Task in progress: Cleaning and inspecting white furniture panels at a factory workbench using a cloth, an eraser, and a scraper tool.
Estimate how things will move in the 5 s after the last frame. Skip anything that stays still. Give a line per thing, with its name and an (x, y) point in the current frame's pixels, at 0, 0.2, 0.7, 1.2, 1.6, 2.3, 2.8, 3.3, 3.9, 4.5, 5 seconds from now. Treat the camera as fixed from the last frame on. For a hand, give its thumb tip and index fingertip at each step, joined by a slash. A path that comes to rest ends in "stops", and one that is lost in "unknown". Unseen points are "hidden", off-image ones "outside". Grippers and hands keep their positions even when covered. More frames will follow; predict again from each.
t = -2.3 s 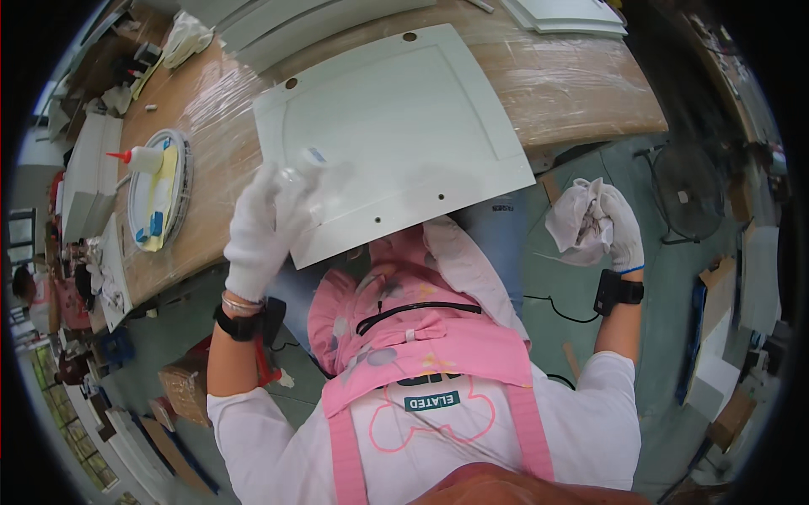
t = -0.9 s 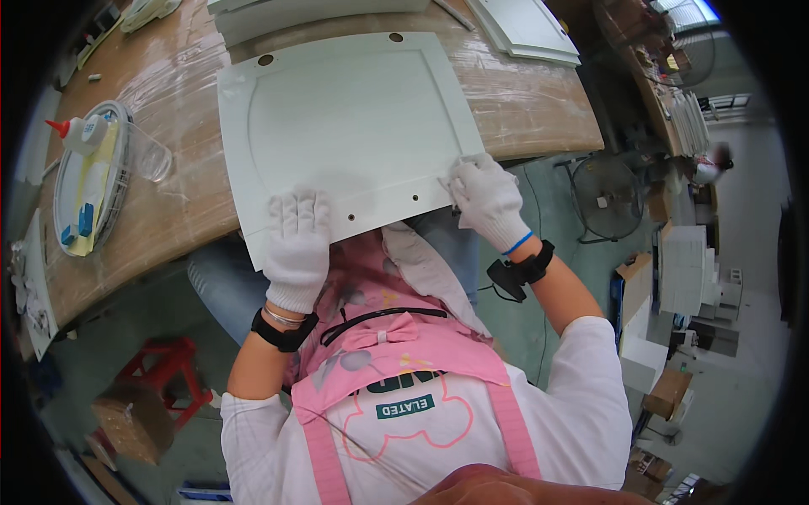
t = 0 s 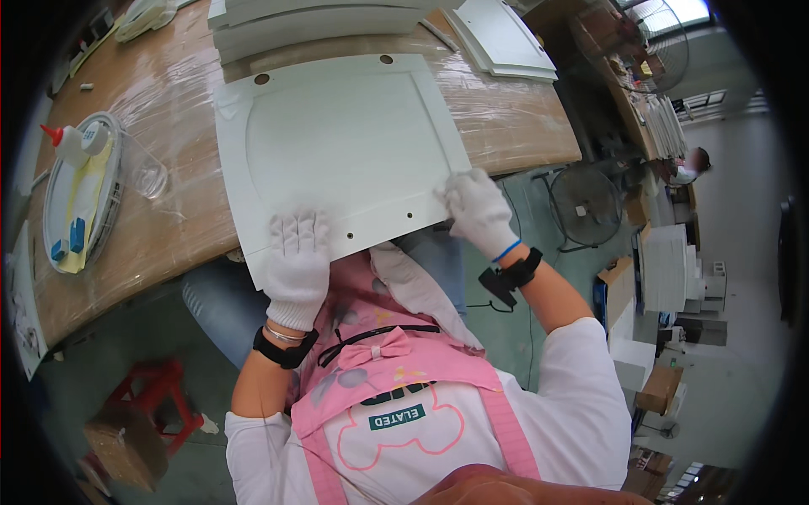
white wiping cloth: (449, 196) (477, 191) (440, 204) (441, 120) (247, 110) (238, 100) (235, 173) (226, 155) (344, 94) (261, 118) (409, 97)
left hand: (312, 246)/(314, 213) (316, 246)/(320, 212) (316, 246)/(321, 212) (331, 279)/(332, 246) (340, 280)/(341, 250) (353, 279)/(350, 251) (352, 281)/(347, 250) (349, 281)/(346, 253) (341, 282)/(345, 252) (341, 281)/(344, 252) (334, 283)/(335, 252)
right hand: (452, 196)/(453, 191) (471, 170)/(478, 173) (429, 209)/(429, 198) (437, 99)/(441, 92) (248, 111)/(259, 99) (232, 114)/(239, 103) (234, 166)/(236, 153) (230, 168)/(232, 161) (328, 88)/(337, 85) (257, 124)/(262, 119) (397, 77)/(403, 78)

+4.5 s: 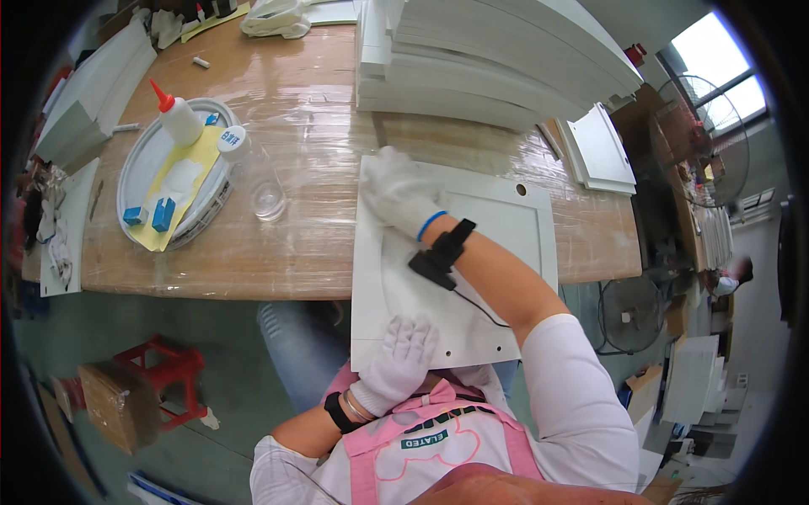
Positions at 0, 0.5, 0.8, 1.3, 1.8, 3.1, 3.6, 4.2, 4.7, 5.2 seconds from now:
white cabinet door panel: (449, 261) (449, 261) (449, 261) (449, 261) (451, 258) (402, 252) (400, 257) (402, 258) (401, 265) (432, 245)
white wiping cloth: (374, 183) (506, 196) (435, 201) (460, 217) (406, 303) (383, 185) (389, 200) (393, 190) (391, 197) (343, 323)
left hand: (416, 353)/(427, 329) (410, 354)/(419, 327) (403, 354)/(413, 328) (414, 348)/(424, 321) (358, 346)/(340, 329) (375, 330)/(386, 336) (375, 334)/(386, 341) (379, 329)/(387, 334) (383, 338)/(389, 339) (365, 349)/(372, 352)
right hand: (371, 189)/(374, 183) (499, 175)/(503, 175) (453, 188)/(455, 184) (456, 219)/(455, 201) (386, 298)/(376, 274) (355, 180)/(352, 173) (371, 196)/(347, 176) (357, 169)/(354, 165) (356, 186)/(349, 173) (359, 344)/(345, 322)

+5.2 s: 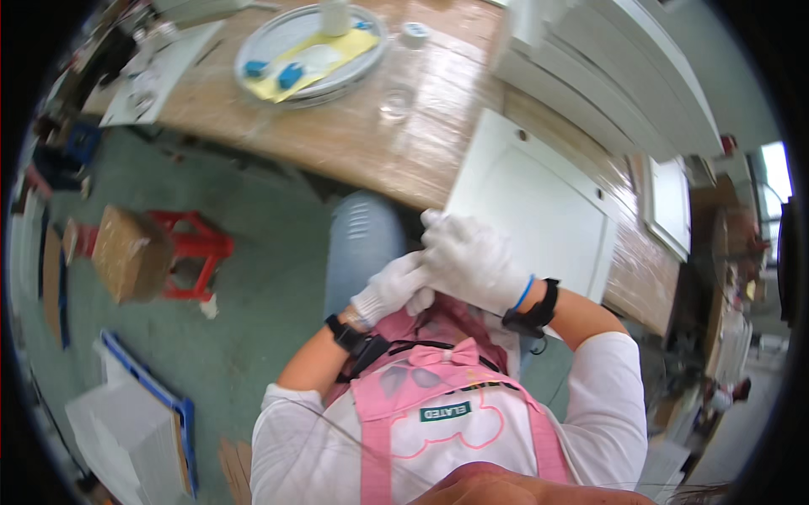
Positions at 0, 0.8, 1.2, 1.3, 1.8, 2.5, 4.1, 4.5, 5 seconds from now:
white cabinet door panel: (531, 215) (536, 228) (536, 229) (538, 230) stops
white wiping cloth: (436, 234) (478, 211) (534, 283) (509, 288) (480, 269) (483, 268) (458, 271) (480, 287) (487, 292)
left hand: (435, 271)/(437, 279) (440, 272)/(437, 282) (436, 263)/(435, 278) (438, 262)/(437, 278) (438, 264)/(438, 278) (440, 266)/(439, 278) (431, 262)/(439, 280) (429, 257)/(439, 278) (439, 248)/(442, 274)
right hand: (440, 259)/(439, 234) (480, 216)/(485, 202) (523, 287)/(519, 280) (505, 287)/(506, 282) (476, 268)/(490, 263) (475, 271)/(490, 265) (465, 292)/(465, 264) (476, 300)/(483, 289) (482, 307)/(487, 290)

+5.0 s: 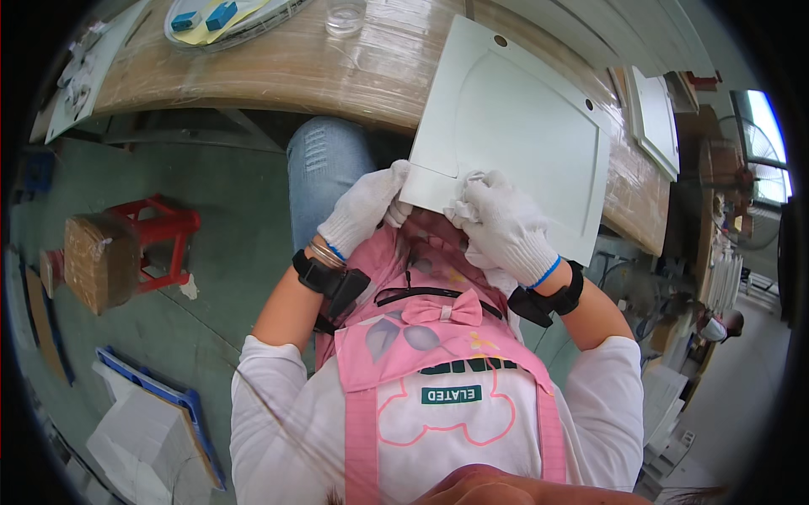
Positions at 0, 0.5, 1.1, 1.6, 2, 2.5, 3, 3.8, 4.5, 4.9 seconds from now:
white cabinet door panel: (516, 136) (518, 138) (520, 139) (521, 141) (519, 139) (525, 146) (521, 136) (462, 112) (487, 123) (483, 125)
white wiping cloth: (465, 205) (413, 188) (430, 197) (420, 198) (500, 204) (567, 218) (613, 135) hidden hidden hidden
left hand: (400, 164)/(409, 194) (408, 154)/(414, 189) (419, 163)/(422, 190) (421, 155)/(425, 183) (413, 160)/(420, 187) (397, 199)/(407, 181) (388, 198)/(394, 170) (413, 184)/(417, 161) (418, 198)/(429, 175) (404, 195)/(406, 173)
right hand: (463, 223)/(465, 203) (414, 213)/(416, 191) (422, 209)/(430, 198) (413, 204)/(419, 190) (498, 163)/(506, 156) (607, 186)/(608, 187) (638, 122)/(646, 114) (459, 3)/(474, 10) (467, 9)/(475, 10) (470, 9)/(476, 6)

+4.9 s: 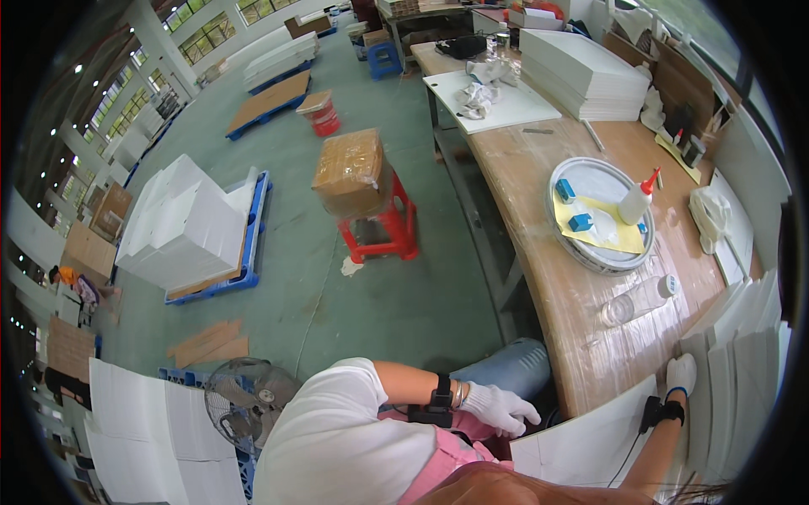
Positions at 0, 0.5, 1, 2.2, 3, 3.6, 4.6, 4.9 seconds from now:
white cabinet door panel: (592, 444) (590, 446) (589, 465) outside outside outside outside outside
thin metal scraper blade: hidden hidden (666, 441) hidden outside hidden hidden hidden
left hand: (518, 429)/(532, 420) (519, 428)/(538, 418) (528, 427)/(547, 440) outside outside outside (603, 501)/(621, 498) (599, 499)/(619, 496)
right hand: (673, 362)/(679, 363) (670, 363)/(674, 363) (656, 452)/(655, 446) outside outside unknown

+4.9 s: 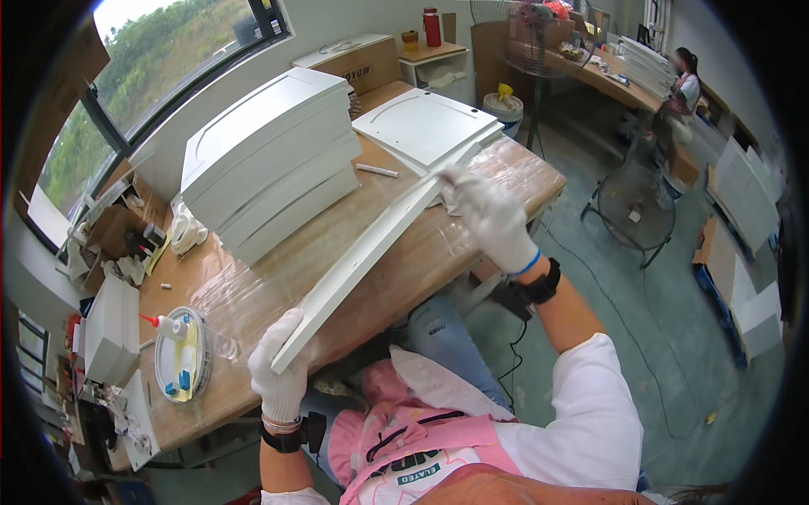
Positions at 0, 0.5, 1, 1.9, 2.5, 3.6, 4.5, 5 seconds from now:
white cabinet door panel: (373, 240) (345, 304) (357, 315) (338, 312) (254, 326) (257, 346) (259, 349) (263, 350)
thin metal scraper blade: (445, 178) (498, 219) (476, 255) (448, 298) (374, 345) (386, 350) stops
left hand: (304, 338)/(295, 320) (309, 384)/(306, 367) (298, 400)/(285, 384) (266, 406)/(273, 385) (250, 377)/(229, 369) (288, 383)/(276, 370) (285, 384)/(268, 367) (291, 379)/(274, 363)
right hand: (465, 191)/(454, 171) (504, 227)/(497, 229) (484, 262)/(478, 266) (451, 307)/(453, 317) (388, 353)/(385, 347) (378, 383)/(366, 371) stops

